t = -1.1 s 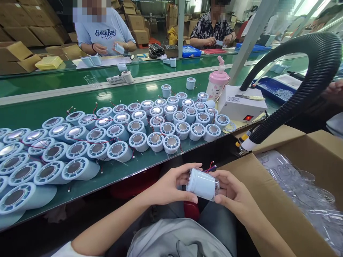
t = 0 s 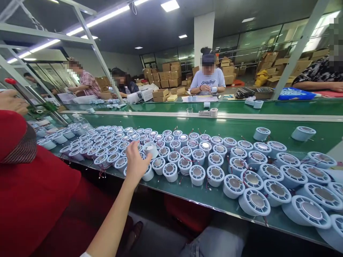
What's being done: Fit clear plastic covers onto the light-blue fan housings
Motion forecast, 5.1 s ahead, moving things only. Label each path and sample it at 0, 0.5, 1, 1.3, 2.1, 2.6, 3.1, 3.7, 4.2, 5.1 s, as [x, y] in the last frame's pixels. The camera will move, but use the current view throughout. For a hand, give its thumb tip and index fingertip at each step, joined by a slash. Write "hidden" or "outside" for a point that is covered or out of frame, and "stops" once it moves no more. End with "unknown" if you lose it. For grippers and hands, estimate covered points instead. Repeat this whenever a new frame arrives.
light-blue fan housing: [197, 174] [197, 175] [235, 230] outside outside outside outside outside outside outside
left hand: [151, 153]/[143, 142] [201, 184]/[198, 169] [239, 216]/[238, 212] outside outside outside outside outside outside outside

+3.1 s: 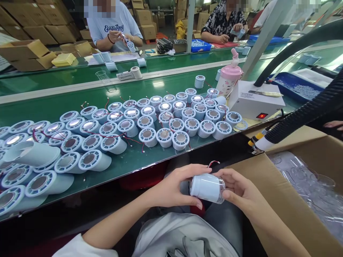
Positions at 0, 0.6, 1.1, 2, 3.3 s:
clear plastic cover: [211, 189] [213, 190] [214, 192] [245, 160] [252, 190]
light-blue fan housing: [205, 188] [206, 188] [207, 190] [240, 158] [232, 184]
left hand: [204, 214]/[212, 171] [203, 213]/[214, 174] [204, 216]/[216, 176] [240, 170]/[247, 151] [231, 200]/[241, 197]
right hand: [220, 190]/[214, 177] [220, 174]/[213, 179] [218, 170]/[211, 185] [251, 153]/[242, 159] [255, 169]/[241, 184]

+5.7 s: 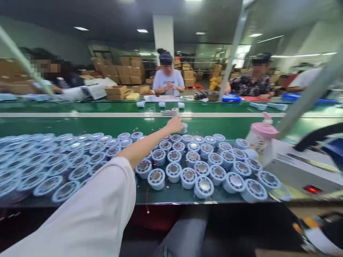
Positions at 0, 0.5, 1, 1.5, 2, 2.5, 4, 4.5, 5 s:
light-blue fan housing: [156, 178] [158, 184] [181, 218] [211, 240] [225, 246] [229, 253] outside outside outside
clear plastic cover: hidden hidden hidden [236, 249] [233, 251] outside outside outside outside
left hand: [182, 131]/[181, 126] [145, 186]/[166, 187] [184, 194]/[186, 212] [226, 249]/[225, 241] outside/[234, 231] outside/[237, 229] outside/[250, 253] outside/[243, 235] outside/[240, 234]

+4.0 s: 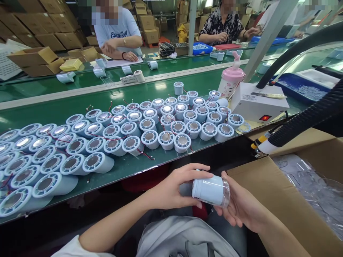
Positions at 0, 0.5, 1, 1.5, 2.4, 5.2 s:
light-blue fan housing: [132, 145] [132, 145] [132, 145] [132, 145] [132, 145] [182, 184]
left hand: [203, 213]/[215, 179] [207, 212]/[211, 169] [207, 212]/[210, 169] [209, 225]/[214, 175] [209, 220]/[208, 177] [178, 176]/[180, 176]
right hand: [218, 174]/[218, 213] [218, 204]/[215, 181] [223, 198]/[210, 180] [225, 209]/[217, 179] [224, 216]/[223, 183] [214, 205]/[207, 171]

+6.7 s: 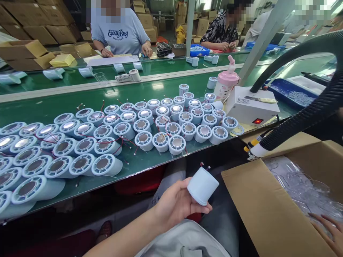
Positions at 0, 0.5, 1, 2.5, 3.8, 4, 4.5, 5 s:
light-blue fan housing: [202, 186] [189, 187] [201, 198] [204, 188] [207, 199] [207, 200] [208, 200] [207, 192]
clear plastic cover: hidden hidden hidden [212, 189] [216, 201] [216, 202] [215, 201] [211, 195]
left hand: [192, 182]/[206, 183] [187, 179]/[201, 191] [200, 178]/[204, 185] [208, 206]/[209, 174] [205, 223]/[215, 184] [204, 225]/[216, 185] [202, 226]/[217, 187] [206, 211]/[209, 175]

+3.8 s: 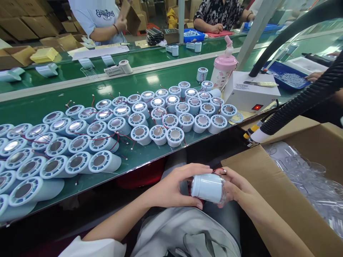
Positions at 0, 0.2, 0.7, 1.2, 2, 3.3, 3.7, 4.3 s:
clear plastic cover: [215, 188] [216, 190] [215, 189] [211, 183] [211, 185] hidden hidden hidden
light-blue fan housing: [105, 162] [105, 162] [105, 162] [105, 162] [105, 162] [105, 162] [106, 171] [165, 190]
left hand: [205, 211]/[214, 172] [205, 213]/[215, 174] [203, 213]/[216, 175] [206, 199]/[208, 164] [200, 201]/[208, 166] [114, 69]/[115, 75] [107, 177]/[97, 170] [155, 170]/[168, 182]
right hand: [222, 180]/[214, 176] [222, 175]/[214, 179] [217, 169]/[210, 194] [223, 188]/[219, 173] [216, 196]/[207, 172] unknown

